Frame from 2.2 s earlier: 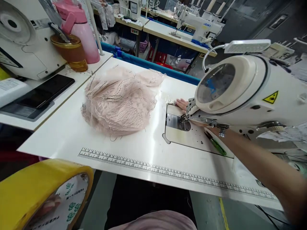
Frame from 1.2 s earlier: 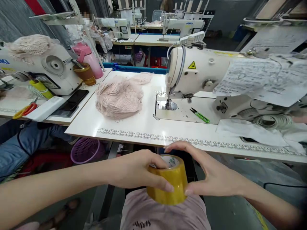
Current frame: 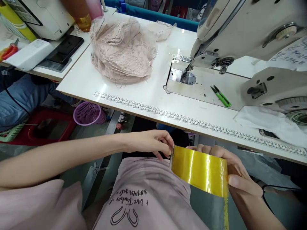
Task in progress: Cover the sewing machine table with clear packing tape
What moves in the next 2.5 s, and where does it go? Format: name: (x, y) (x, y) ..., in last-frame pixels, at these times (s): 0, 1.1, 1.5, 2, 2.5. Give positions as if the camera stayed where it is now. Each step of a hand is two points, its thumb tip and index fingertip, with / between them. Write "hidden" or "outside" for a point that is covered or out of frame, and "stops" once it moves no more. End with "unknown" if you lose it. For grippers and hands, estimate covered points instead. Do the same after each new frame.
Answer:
yellowish roll of clear packing tape: (200, 170) (187, 159) (179, 159) (174, 161) (182, 167)
left hand: (173, 154)/(174, 149) (168, 140)/(163, 149) (162, 133)/(158, 145) (159, 132)/(154, 142) (168, 118)/(153, 124)
right hand: (234, 179)/(216, 170) (210, 168)/(200, 163) (199, 171)/(189, 163) (194, 191)/(182, 177) (180, 176)/(171, 171)

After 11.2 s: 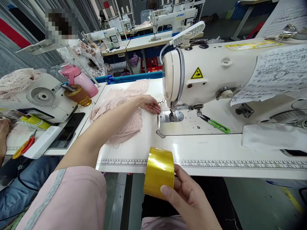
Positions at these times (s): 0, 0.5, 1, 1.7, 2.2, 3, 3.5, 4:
yellowish roll of clear packing tape: (159, 173) (159, 174) (157, 174) (161, 168) (164, 148) (168, 166) (165, 154) (162, 139)
left hand: (158, 105)/(160, 109) (160, 117)/(162, 122) (162, 130)/(163, 134) (142, 139)/(151, 132) (145, 135)/(159, 122) (151, 125)/(161, 119) (148, 124)/(159, 117) (143, 105)/(158, 103)
right hand: (161, 179)/(157, 165) (161, 185)/(158, 164) (158, 191)/(155, 162) (158, 186)/(151, 183) (166, 161)/(163, 148) (171, 184)/(166, 171) unknown

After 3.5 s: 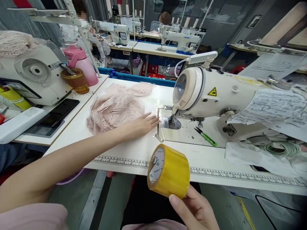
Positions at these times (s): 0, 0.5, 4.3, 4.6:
yellowish roll of clear packing tape: (177, 156) (182, 142) (168, 175) (172, 177)
left hand: (151, 126)/(160, 122) (150, 106)/(163, 108) (175, 190)/(176, 176) (177, 195)/(179, 196)

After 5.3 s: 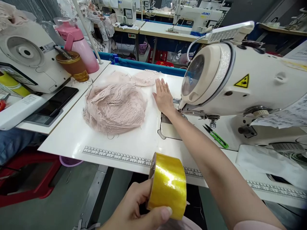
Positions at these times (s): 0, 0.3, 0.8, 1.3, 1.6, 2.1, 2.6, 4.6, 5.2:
yellowish roll of clear packing tape: (167, 185) (168, 186) (165, 184) (166, 182) (168, 182) (168, 180) (168, 181) (163, 227) (155, 202)
left hand: (171, 208)/(178, 202) (171, 210)/(177, 203) (172, 203)/(175, 192) (173, 199)/(177, 190) (174, 197)/(177, 188) (176, 200)/(180, 193) (174, 196)/(177, 191) outside (157, 218)/(157, 212)
right hand: (153, 91)/(155, 80) (148, 95)/(153, 84) (143, 110)/(149, 93) (137, 132)/(141, 109) (147, 111)/(146, 95) (139, 137)/(135, 117) (146, 103)/(160, 94) (143, 133)/(153, 115) (144, 132)/(153, 115)

